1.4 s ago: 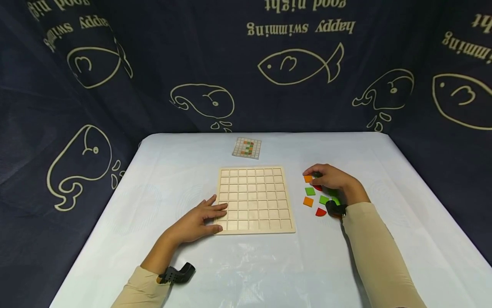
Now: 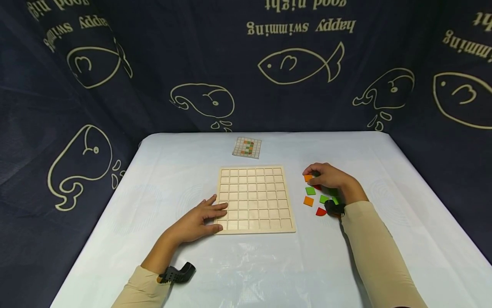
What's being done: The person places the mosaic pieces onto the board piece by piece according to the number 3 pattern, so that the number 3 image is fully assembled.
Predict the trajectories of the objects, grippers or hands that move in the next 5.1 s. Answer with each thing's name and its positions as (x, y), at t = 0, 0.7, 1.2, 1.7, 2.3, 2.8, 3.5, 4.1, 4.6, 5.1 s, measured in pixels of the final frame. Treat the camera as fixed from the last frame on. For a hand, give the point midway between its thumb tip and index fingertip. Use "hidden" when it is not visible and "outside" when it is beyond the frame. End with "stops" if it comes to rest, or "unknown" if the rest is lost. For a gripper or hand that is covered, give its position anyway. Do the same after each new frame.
orange square tile: (308, 178) (308, 178) (308, 178) (308, 178) (308, 178) (308, 177) (296, 171) (272, 169) (255, 170) (244, 172)
right hand: (307, 179) (308, 179) (307, 179) (308, 179) (308, 179) (308, 178) (298, 171) (273, 168) (255, 170) (244, 172)

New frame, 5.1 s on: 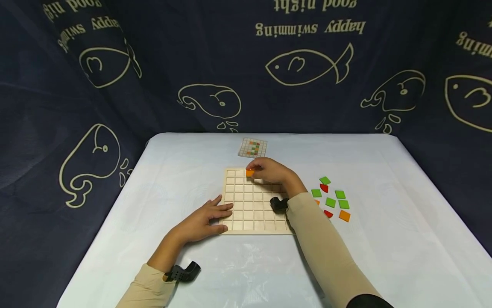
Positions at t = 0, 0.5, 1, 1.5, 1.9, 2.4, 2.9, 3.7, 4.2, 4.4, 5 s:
right hand: (249, 173) (247, 178) (247, 180) (246, 179) (255, 172) (284, 166) (312, 163) (325, 176) stops

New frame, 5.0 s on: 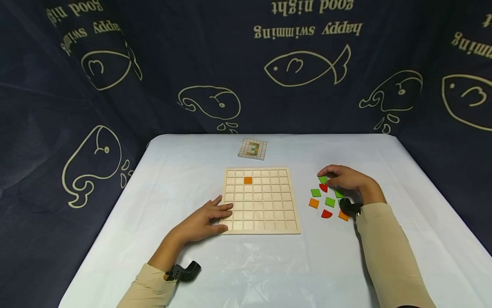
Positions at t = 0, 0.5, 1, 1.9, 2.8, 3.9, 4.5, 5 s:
green square tile: (324, 180) (323, 179) (323, 179) (319, 172) (282, 169) (258, 174) (257, 180) (257, 180)
right hand: (324, 180) (323, 180) (324, 180) (321, 172) (282, 169) (258, 175) (256, 181) (255, 181)

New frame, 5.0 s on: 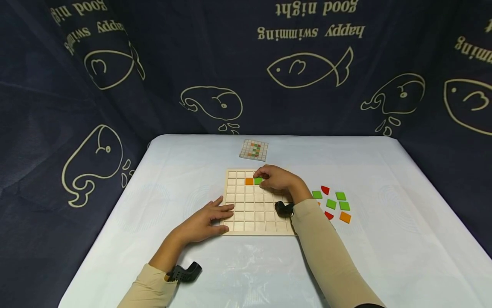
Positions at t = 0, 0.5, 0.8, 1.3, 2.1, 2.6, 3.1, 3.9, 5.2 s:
right hand: (256, 182) (257, 182) (257, 181) (263, 174) (302, 171) (320, 176) (326, 186) stops

